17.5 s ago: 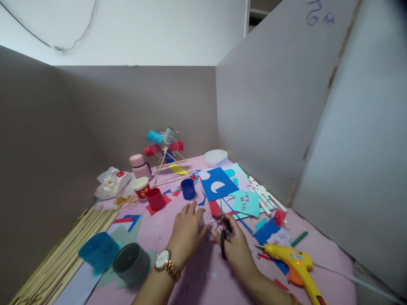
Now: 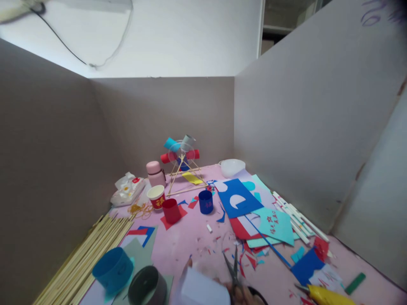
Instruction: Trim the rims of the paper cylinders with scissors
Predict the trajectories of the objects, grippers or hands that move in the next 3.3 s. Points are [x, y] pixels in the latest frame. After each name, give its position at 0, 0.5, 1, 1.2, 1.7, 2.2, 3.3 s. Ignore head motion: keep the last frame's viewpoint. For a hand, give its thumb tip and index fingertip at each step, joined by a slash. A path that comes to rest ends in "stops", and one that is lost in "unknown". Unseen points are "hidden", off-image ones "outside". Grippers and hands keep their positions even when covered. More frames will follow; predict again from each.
black-handled scissors: hidden [240, 285] [247, 282] [246, 279] [244, 280] [247, 285] [259, 277]
lavender paper cylinder with red writing: hidden [194, 291] outside outside outside outside [230, 293]

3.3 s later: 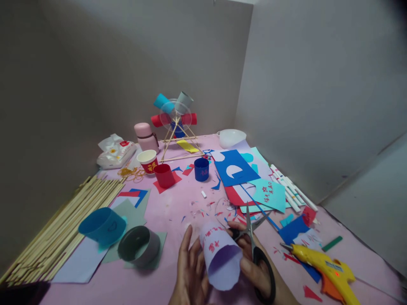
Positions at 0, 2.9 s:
black-handled scissors: [252, 242] [234, 253]
lavender paper cylinder with red writing: [220, 253] [191, 261]
left hand: [204, 292]/[186, 229] [171, 235]/[188, 228]
right hand: [242, 263]/[230, 225] [218, 279]/[217, 255]

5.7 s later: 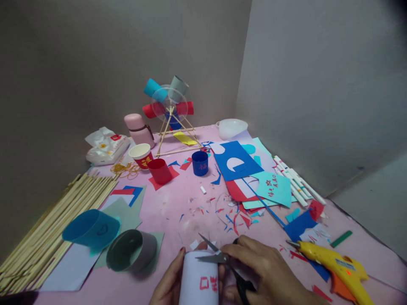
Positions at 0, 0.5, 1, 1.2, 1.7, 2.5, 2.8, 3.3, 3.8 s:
black-handled scissors: [228, 260] [228, 260] [233, 245] [233, 236] [233, 233] [235, 236] [233, 237] [233, 231] [230, 239]
lavender paper cylinder with red writing: hidden hidden hidden [191, 278] outside outside outside outside outside
right hand: [231, 292]/[216, 258] [233, 300]/[222, 274] [233, 271]/[223, 252] [237, 255]/[226, 232] [246, 242]/[229, 220] [244, 241]/[234, 229] [244, 242]/[231, 228] [231, 247]/[228, 226] [223, 259]/[222, 236]

